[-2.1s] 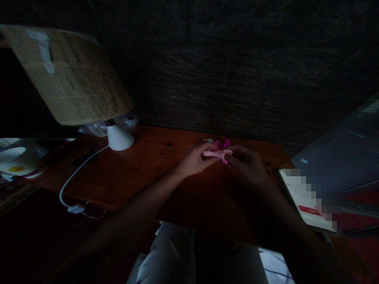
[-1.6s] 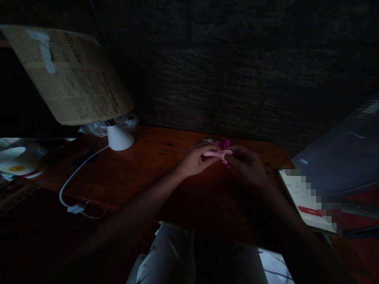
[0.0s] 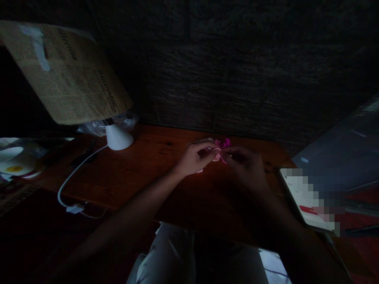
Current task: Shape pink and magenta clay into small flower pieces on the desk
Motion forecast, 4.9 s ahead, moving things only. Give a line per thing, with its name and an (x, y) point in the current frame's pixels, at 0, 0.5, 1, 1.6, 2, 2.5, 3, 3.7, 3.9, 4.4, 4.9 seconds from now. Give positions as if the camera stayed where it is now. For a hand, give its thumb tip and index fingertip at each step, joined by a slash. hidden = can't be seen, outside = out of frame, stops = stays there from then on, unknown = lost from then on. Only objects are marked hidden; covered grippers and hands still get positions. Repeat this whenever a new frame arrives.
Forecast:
pale pink clay roll with flared end: (216, 155) (216, 155) (215, 157) (215, 157) (215, 157) (216, 153) (215, 151) (218, 150) (221, 150) (221, 145) (214, 148)
left hand: (219, 153)/(220, 152) (218, 153)/(220, 154) (218, 155)/(221, 154) (218, 155)/(219, 154) (218, 154)/(218, 155) (222, 163)/(225, 150) (216, 157)/(220, 148) (219, 155)/(221, 149) (219, 155)/(222, 148) (222, 158)/(225, 142) (220, 153)/(221, 146)
right hand: (222, 154)/(219, 153) (222, 155)/(220, 152) (222, 158)/(232, 154) (223, 156)/(234, 154) (222, 154)/(234, 153) (224, 152)/(231, 152) (227, 147)/(223, 147) (223, 150)/(220, 151) (228, 146)/(224, 150) (234, 144)/(232, 147) (227, 150)/(226, 144)

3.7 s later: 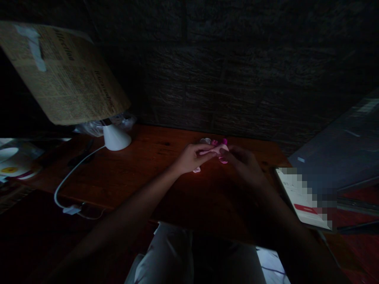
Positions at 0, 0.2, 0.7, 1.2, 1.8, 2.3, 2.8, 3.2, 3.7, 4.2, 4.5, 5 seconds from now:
left hand: (216, 155)/(218, 149) (217, 155)/(220, 148) (219, 158)/(222, 142) (217, 153)/(218, 146) (217, 159)/(222, 153) (218, 160)/(222, 153) (218, 157)/(220, 148) (218, 156)/(218, 148) (217, 155)/(216, 149) (216, 154)/(214, 142) (216, 152)/(213, 143) (215, 151)/(213, 140)
right hand: (220, 150)/(217, 151) (225, 146)/(221, 150) (231, 144)/(229, 147) (224, 150)/(223, 144) (218, 158)/(218, 148) (218, 157)/(218, 149) (221, 155)/(222, 143) (219, 156)/(220, 145) (217, 157)/(219, 146) stops

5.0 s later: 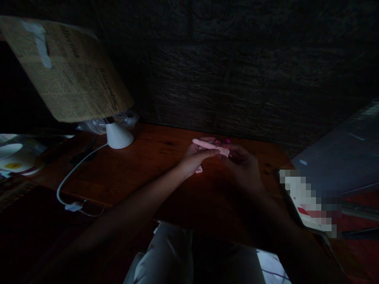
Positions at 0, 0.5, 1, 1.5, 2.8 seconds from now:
left hand: (218, 152)/(216, 140) (220, 153)/(219, 139) (220, 160)/(220, 138) stops
right hand: (218, 156)/(221, 147) (223, 153)/(224, 147) stops

